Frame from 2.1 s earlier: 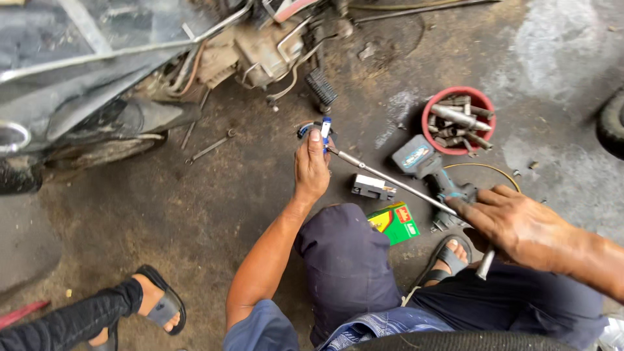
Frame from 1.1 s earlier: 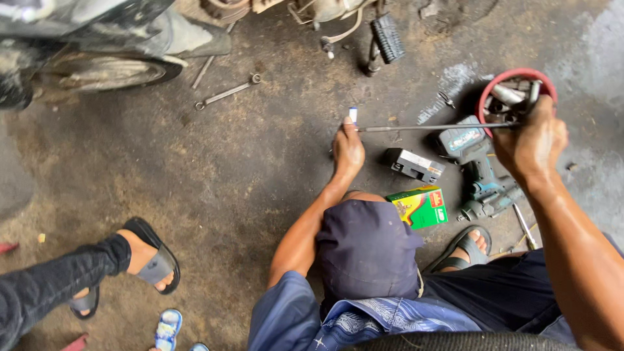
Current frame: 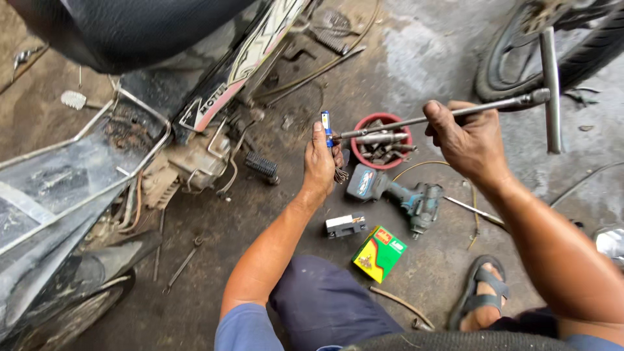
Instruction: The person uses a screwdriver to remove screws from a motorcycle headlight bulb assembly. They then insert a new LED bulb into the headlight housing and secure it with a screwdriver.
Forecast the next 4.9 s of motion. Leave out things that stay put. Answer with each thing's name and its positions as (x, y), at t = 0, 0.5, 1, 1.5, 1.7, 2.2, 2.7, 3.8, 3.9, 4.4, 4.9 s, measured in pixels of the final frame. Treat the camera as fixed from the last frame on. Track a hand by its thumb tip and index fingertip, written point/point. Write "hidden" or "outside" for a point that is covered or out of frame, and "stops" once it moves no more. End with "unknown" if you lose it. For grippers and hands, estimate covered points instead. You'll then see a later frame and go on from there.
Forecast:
T-handle socket wrench: (458, 112) outside (621, 218) (583, 241) (560, 252) (497, 227) stops
blue LED bulb with braided strap and wiring: (329, 135) (460, 143) (475, 202) (461, 219) (456, 220) (456, 227) (463, 231) (469, 230) (468, 229) (481, 229) (493, 231)
left hand: (317, 126)/(341, 143) (451, 131)/(465, 149) (470, 188)/(480, 206) (457, 206)/(465, 222) (454, 208)/(461, 223) (452, 216)/(463, 229) (452, 226)/(460, 237) (465, 235)/(457, 227) (465, 235)/(457, 227) (482, 239)/(472, 228) (495, 237)/(493, 229)
right hand: (432, 100)/(433, 128) (602, 139)/(590, 149) (577, 220)/(573, 216) (569, 233)/(556, 236) (540, 237)/(533, 249) (476, 248)/(482, 260) (473, 228)/(473, 232) (474, 228)/(473, 232) (473, 226)/(471, 231) (483, 229)/(483, 231) (487, 230)/(486, 232)

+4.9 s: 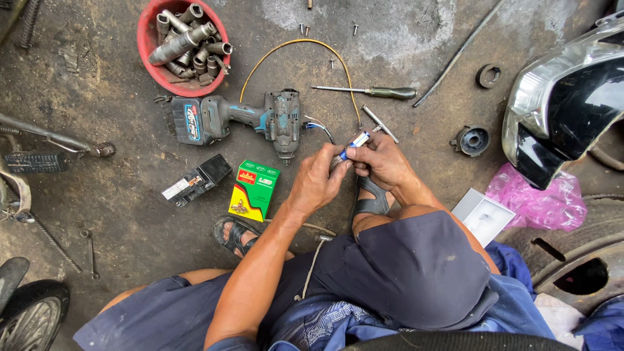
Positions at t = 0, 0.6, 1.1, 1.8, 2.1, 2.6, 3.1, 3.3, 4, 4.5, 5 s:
blue LED bulb with braided strap and wiring: (349, 150) (354, 146) (328, 198) (228, 285) (222, 289) (237, 283) (252, 284) (250, 253) (254, 221) (265, 204) (255, 215)
round grey bulb socket holder: (472, 140) (472, 140) (472, 140) (472, 140) (472, 140) (472, 140) (472, 140) (472, 140) (472, 140) (472, 140) (454, 140)
small metal bulb collar: hidden hidden hidden hidden hidden hidden (283, 282) (274, 316) (374, 131) hidden hidden
left hand: (346, 163)/(343, 152) (352, 159)/(347, 147) (330, 207)/(325, 188) (247, 285)/(249, 259) (240, 287)/(242, 262) (257, 277)/(254, 257) (272, 276)/(267, 255) (253, 266)/(251, 248) (251, 230)/(248, 228) (257, 213)/(251, 220) (248, 222)/(251, 222)
right hand: (345, 149)/(349, 147) (352, 149)/(356, 148) (327, 214)/(324, 192) (230, 324)/(232, 307) (220, 326)/(223, 313) (232, 320)/(240, 309) (239, 338)/(250, 323) (251, 342)/(264, 321) (372, 142)/(372, 128) (397, 167)/(410, 165) (451, 139)/(463, 139)

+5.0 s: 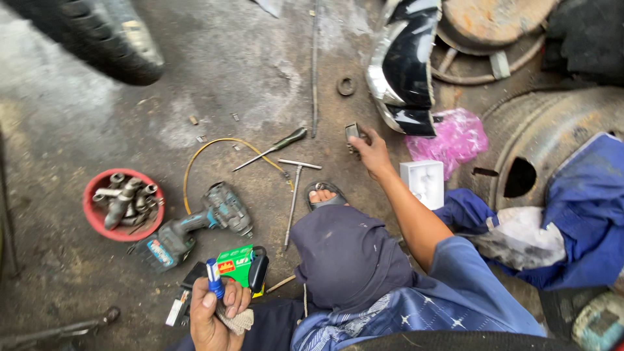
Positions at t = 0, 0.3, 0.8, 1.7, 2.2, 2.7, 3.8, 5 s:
blue LED bulb with braided strap and wiring: (216, 287) (209, 296) (182, 320) (139, 317) (147, 311) (149, 313) (160, 319) (151, 320)
round grey bulb socket holder: (356, 136) (268, 174) outside (135, 343) (138, 341) (144, 344) outside (140, 345)
left hand: (212, 295)/(216, 294) (209, 308)/(206, 306) (183, 335)/(184, 318) (153, 321)/(163, 307) (139, 338)/(130, 323) (145, 348)/(150, 337) (152, 347)/(162, 334) (153, 323)/(141, 291)
right hand: (352, 137)/(361, 131) (283, 168)/(247, 157) outside/(113, 329) outside/(117, 334) (165, 336)/(146, 313) (165, 329)/(152, 317) outside/(134, 338) outside

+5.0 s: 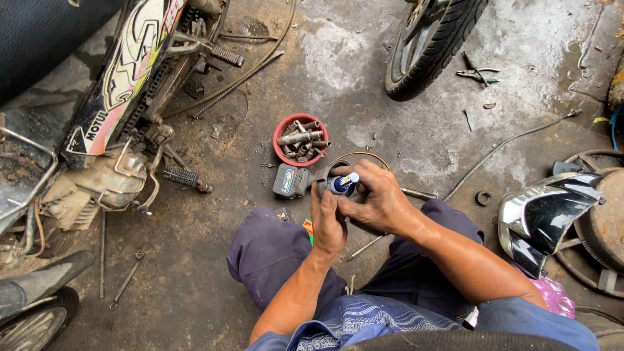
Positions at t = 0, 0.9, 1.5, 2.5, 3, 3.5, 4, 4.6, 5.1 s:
blue LED bulb with braided strap and wiring: (343, 184) (326, 199) (333, 199) (346, 178) (326, 157) (328, 162) (336, 181) (328, 183) (351, 194)
round grey bulb socket holder: (337, 187) (329, 199) (329, 200) (346, 187) (336, 167) (339, 166) (340, 181) (344, 188) (372, 194)
left hand: (333, 189)/(329, 172) (317, 191)/(323, 189) (317, 189)/(321, 183) (336, 175)/(342, 166) (327, 156)/(338, 155) (321, 171)/(318, 157) (336, 182)/(346, 168) (348, 202)/(343, 177) (378, 205)/(366, 180)
right hand: (333, 200)/(332, 174) (336, 189)/(339, 178) (337, 191)/(342, 180) (353, 192)/(354, 169) (336, 193)/(346, 164) (351, 185)/(354, 175) (359, 203)/(375, 193) (366, 194)/(363, 186) (380, 206)/(375, 196)

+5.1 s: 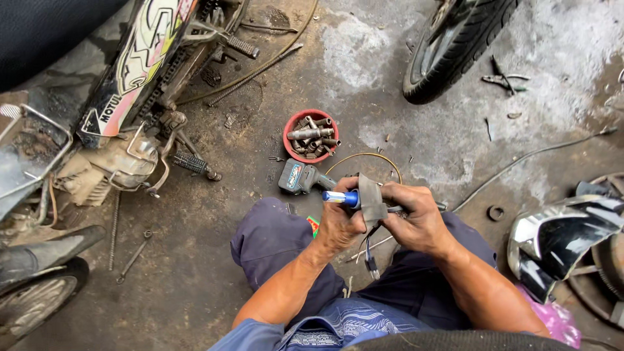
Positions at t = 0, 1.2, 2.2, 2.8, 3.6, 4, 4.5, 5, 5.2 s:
blue LED bulb with braided strap and wiring: (348, 198) (356, 177) (351, 160) (359, 155) (396, 148) (426, 193) (431, 209) (439, 209) (421, 187)
round grey bulb socket holder: (370, 200) (378, 182) (374, 178) (384, 181) (415, 181) (427, 216) (422, 225) (427, 227) (408, 200)
left hand: (375, 212)/(366, 184) (380, 187)/(368, 167) (363, 167)/(367, 164) (380, 174)/(380, 172) (407, 165)/(417, 155) (429, 205)/(429, 199) (432, 220)/(424, 222) (438, 219)/(433, 211) (417, 196)/(415, 188)
right hand: (375, 213)/(371, 203) (386, 192)/(381, 196) (377, 185)/(370, 189) (382, 183)/(380, 196) (417, 183)/(410, 199) (447, 217)/(444, 206) (432, 214)/(428, 205) (436, 217)/(436, 209) (473, 226)/(475, 217)

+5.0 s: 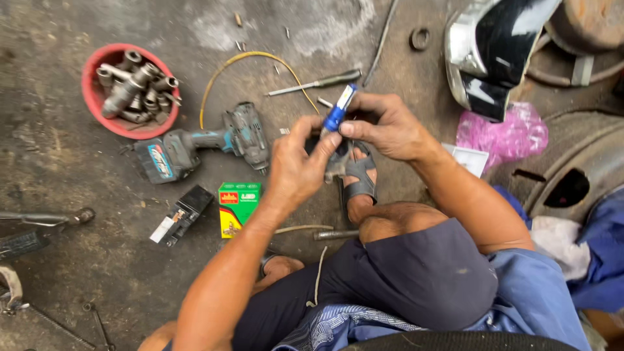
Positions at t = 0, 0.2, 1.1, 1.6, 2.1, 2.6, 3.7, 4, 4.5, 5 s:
blue LED bulb with braided strap and wiring: (334, 117) (288, 110) (5, 204) outside (78, 149) (136, 115) (152, 147) (144, 154) (118, 161) (106, 267)
round grey bulb socket holder: (332, 153) (283, 144) (59, 230) (43, 218) (115, 185) (164, 163) (174, 185) (166, 193) (153, 200) (154, 300)
green and yellow LED box: (239, 209) (239, 209) (239, 209) (225, 213) (226, 213) (420, 113) (422, 115) (422, 115) (422, 115) hidden
small metal bulb collar: hidden hidden hidden hidden hidden hidden hidden (444, 184) (440, 141) (12, 237)
left hand: (338, 136)/(328, 123) (289, 131)/(283, 115) (26, 216)/(24, 207) (1, 202)/(15, 189) unknown
right hand: (335, 133)/(332, 117) (388, 105)/(387, 87) (341, 157)/(346, 150) (251, 209)/(229, 212) (250, 210)/(224, 200) (400, 141)/(456, 96) (429, 196)/(446, 181) (432, 189)/(440, 182) (448, 153)/(437, 148) (45, 265)/(31, 220)

